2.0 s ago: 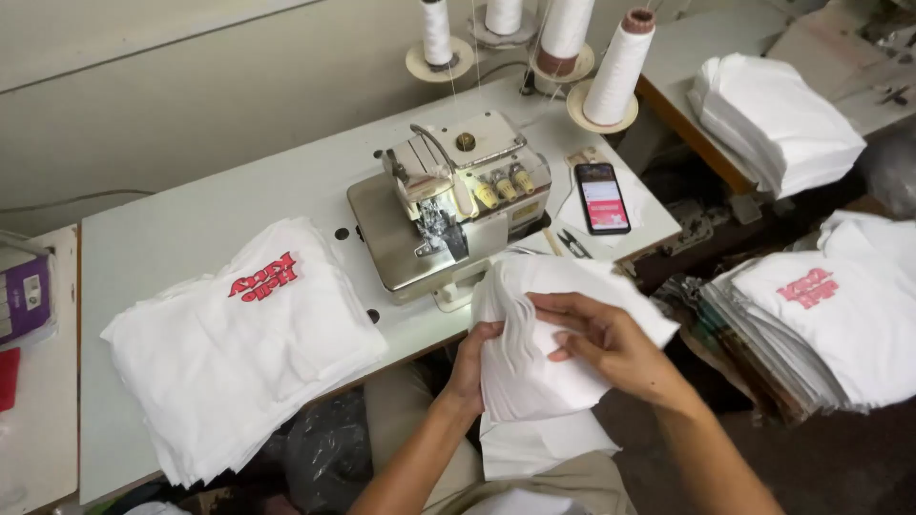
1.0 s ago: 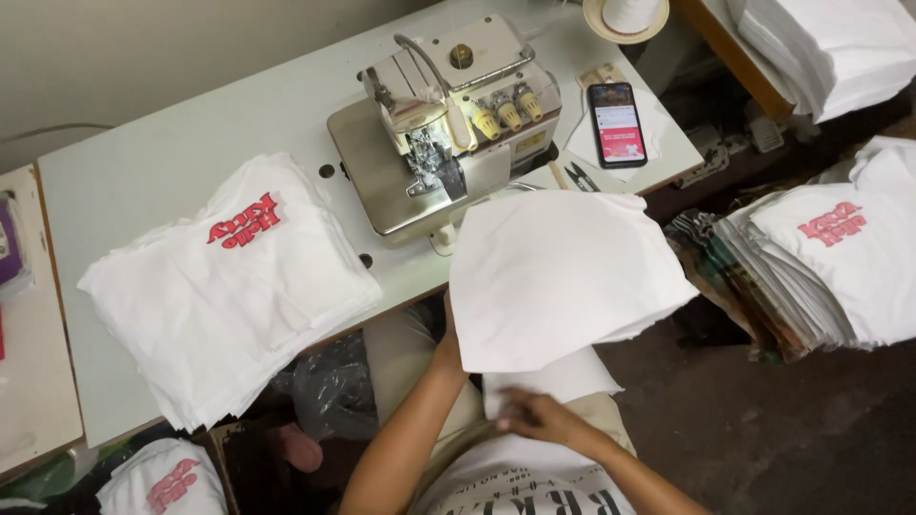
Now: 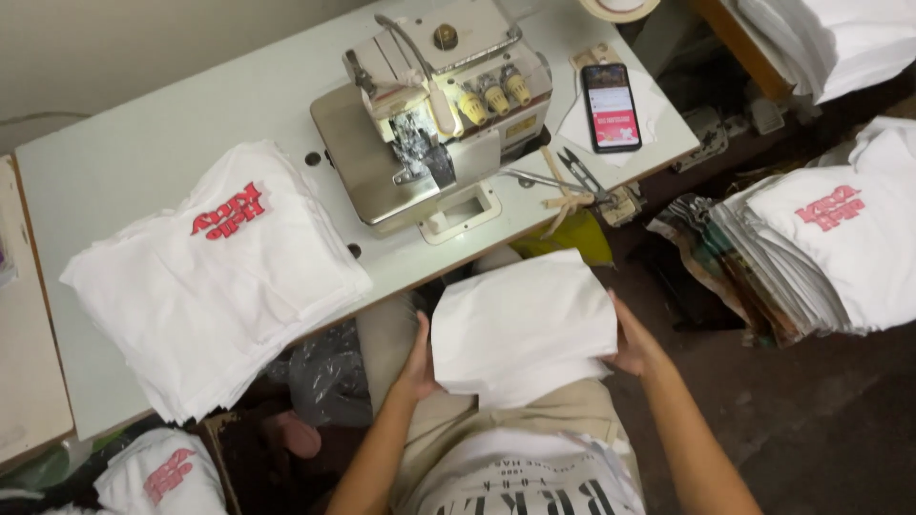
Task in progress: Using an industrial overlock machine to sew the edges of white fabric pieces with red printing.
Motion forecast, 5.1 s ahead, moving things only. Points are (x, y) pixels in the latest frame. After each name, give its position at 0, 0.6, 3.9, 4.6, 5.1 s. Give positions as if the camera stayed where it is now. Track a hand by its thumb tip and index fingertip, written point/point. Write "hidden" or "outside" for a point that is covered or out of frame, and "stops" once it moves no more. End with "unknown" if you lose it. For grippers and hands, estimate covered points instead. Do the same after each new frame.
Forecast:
stack of plain white fabric pieces: (522, 323) (545, 336) (520, 291) stops
white fabric panel with red print: (218, 280) (218, 280) (218, 280) (218, 280) (224, 304)
left hand: (419, 303)/(459, 326) (495, 349)/(481, 340) unknown
right hand: (610, 287)/(585, 307) (607, 321)/(602, 326) (517, 300)/(515, 284) (448, 316)/(440, 307) (394, 303)/(386, 295)

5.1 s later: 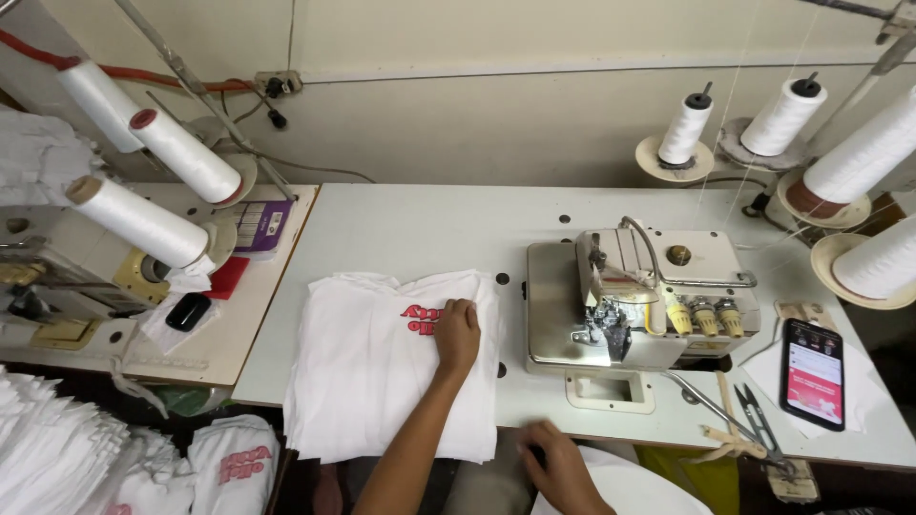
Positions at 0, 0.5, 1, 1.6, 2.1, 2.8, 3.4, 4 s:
white fabric panel with red print: (394, 365) (425, 381) (504, 393) (511, 387) (511, 387) (511, 387) (496, 382) (576, 437)
plain white fabric piece: hidden hidden hidden outside outside (580, 512) (540, 385) (593, 439)
left hand: (469, 306)/(471, 308) (523, 308)/(527, 293) (578, 340)/(578, 312) outside outside (535, 424)/(545, 424) (576, 315)/(567, 304) (514, 326)/(517, 328)
right hand: (520, 445)/(516, 434) (508, 415)/(508, 423) (601, 444)/(602, 460) outside outside outside (591, 413)/(591, 415) (691, 494)/(685, 475)

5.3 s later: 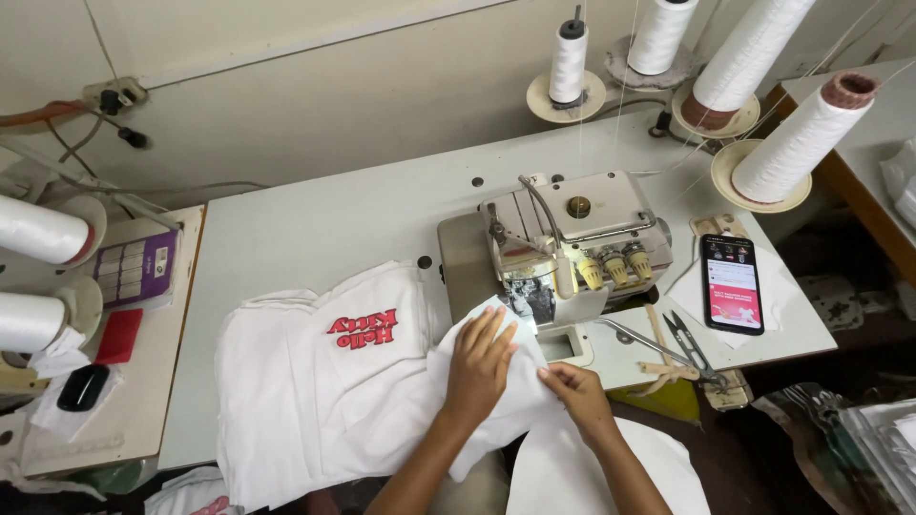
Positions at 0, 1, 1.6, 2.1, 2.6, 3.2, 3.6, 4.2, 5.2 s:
white fabric panel with red print: (479, 389) (440, 358) (446, 318) (441, 299) (446, 303) (432, 286) (420, 282) (426, 245) (426, 245)
plain white fabric piece: (494, 379) (461, 349) (470, 304) (462, 286) (463, 288) (457, 270) (455, 267) (457, 246) (457, 246)
white fabric panel with red print: (326, 383) (326, 383) (326, 383) (326, 383) (326, 383) (326, 383) (326, 383) (309, 409) (206, 511)
dark thread snips: (687, 342) (687, 342) (687, 342) (687, 342) (687, 342) (695, 337) (668, 339) (649, 342) (649, 342)
left hand: (512, 341)/(516, 324) (386, 355)/(379, 326) (500, 305)/(485, 271) (485, 266)/(468, 237) (430, 304)/(422, 306) (377, 279)/(378, 268) (401, 271)/(419, 298) (345, 310)/(334, 306) (314, 375)/(311, 390)
right hand: (540, 372)/(534, 370) (525, 380)/(528, 389) (530, 367)/(530, 371) (525, 331)/(527, 352) (603, 370)/(602, 391) (722, 363)/(714, 348) (702, 352)/(683, 340) (674, 388)/(667, 373) (367, 458)/(374, 462)

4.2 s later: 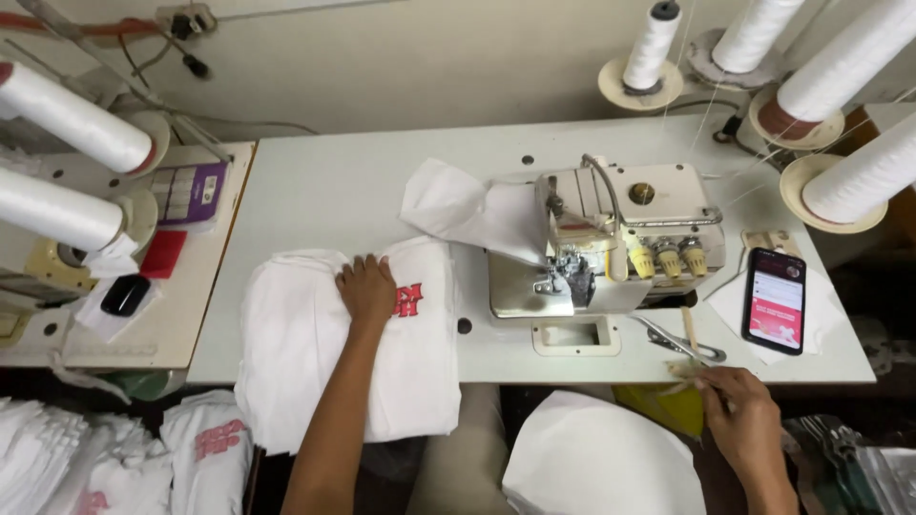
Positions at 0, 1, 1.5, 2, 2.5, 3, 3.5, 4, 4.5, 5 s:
white fabric panel with red print: (351, 343) (284, 395) (440, 374) (486, 368) (486, 368) (486, 368) (486, 368) (462, 373) (467, 385) (494, 437)
plain white fabric piece: hidden hidden hidden (606, 473) (609, 473) (590, 467) (510, 457) (494, 385) (501, 377) (520, 414)
left hand: (383, 265)/(372, 260) (362, 311)/(357, 325) (528, 295)/(533, 278) (534, 419)/(530, 405) (521, 508)/(531, 493) (557, 432)/(562, 433) (458, 351)/(465, 353) (534, 280)/(517, 267) (506, 300)/(512, 295) (428, 347)/(429, 342)
right hand: (702, 390)/(696, 375) (394, 402)/(398, 407) (554, 395)/(549, 398) (606, 421)/(602, 414) (608, 504)/(603, 498) (612, 509)/(615, 492) outside (561, 381)/(561, 375) (558, 415)/(555, 411) (642, 458)/(644, 457)

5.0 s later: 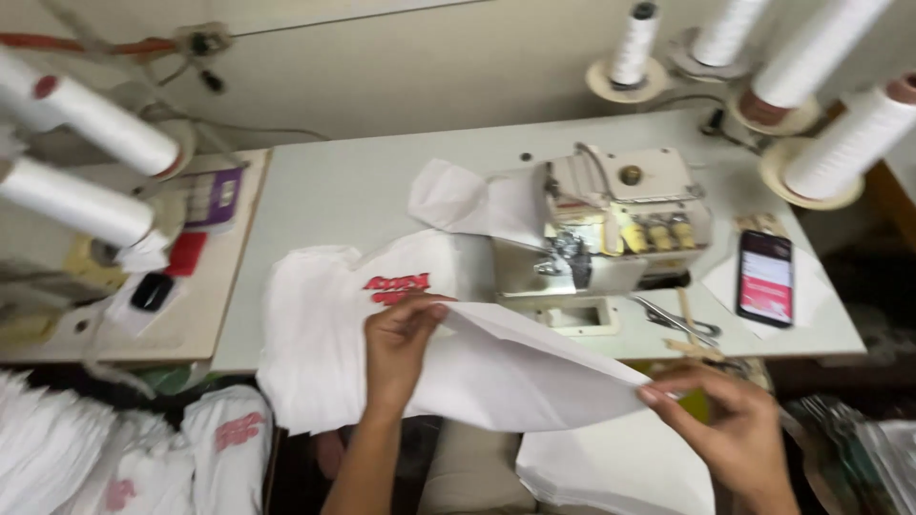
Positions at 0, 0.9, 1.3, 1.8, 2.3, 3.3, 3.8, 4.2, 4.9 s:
white fabric panel with red print: (508, 372) (504, 321) (517, 331) (502, 308) (484, 300) (463, 254) (456, 182) (466, 201) (466, 201)
plain white fabric piece: (530, 365) (530, 313) (548, 320) (524, 296) (513, 287) (493, 240) (477, 185) (491, 207) (491, 207)
white fabric panel with red print: (351, 326) (351, 326) (351, 326) (351, 326) (351, 326) (351, 326) (351, 326) (361, 315) (455, 348)
left hand: (444, 309)/(445, 304) (535, 262)/(533, 251) (566, 287)/(567, 267) (514, 260)/(492, 238) (546, 299)/(533, 261) (475, 244)/(465, 246) (423, 196)/(397, 187) (436, 242)/(430, 253) (531, 251)/(527, 230)
right hand: (641, 396)/(643, 395) (578, 350)/(590, 334) (594, 325)/(595, 320) (556, 306)/(558, 306) (564, 352)/(560, 355) (586, 315)/(584, 340) (588, 352)/(592, 384) (510, 346)/(517, 367) (543, 361)/(551, 377)

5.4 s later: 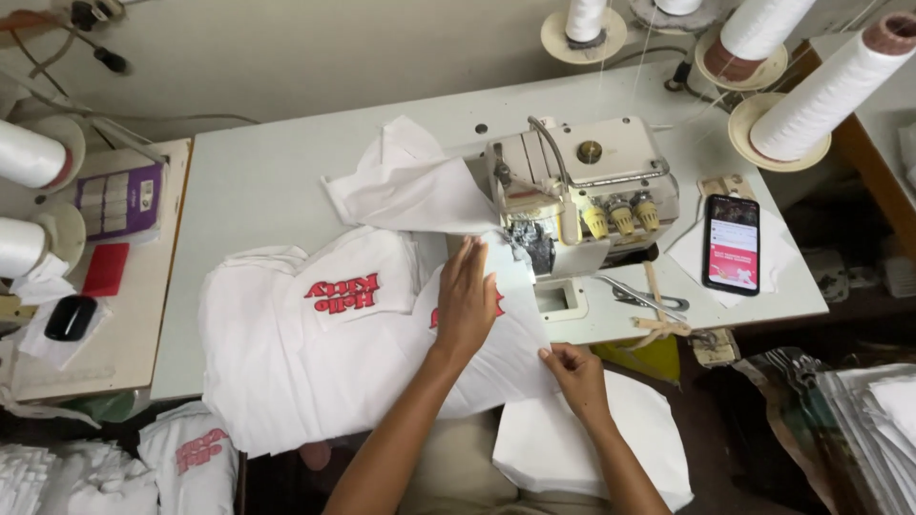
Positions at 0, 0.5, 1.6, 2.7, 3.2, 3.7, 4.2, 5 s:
white fabric panel with red print: (429, 351) (418, 346) (418, 346) (436, 356) (437, 352) (475, 404) (495, 369) (452, 328)
plain white fabric piece: (594, 433) (594, 433) (584, 439) (475, 374) (469, 347) (486, 446) (492, 395) (480, 317)
left hand: (494, 279)/(491, 255) (500, 473)/(507, 465) (516, 429)/(525, 437) (494, 241)/(481, 248) (481, 267)/(485, 271) (341, 345)/(335, 335) (375, 359)/(379, 349) (478, 249)/(486, 244)
right hand: (544, 355)/(541, 355) (601, 432)/(596, 427) (535, 499)/(538, 479) (543, 364)/(542, 363) (525, 359)/(523, 366) (577, 418)/(579, 407) (622, 417)/(624, 416) (539, 345)/(549, 323)

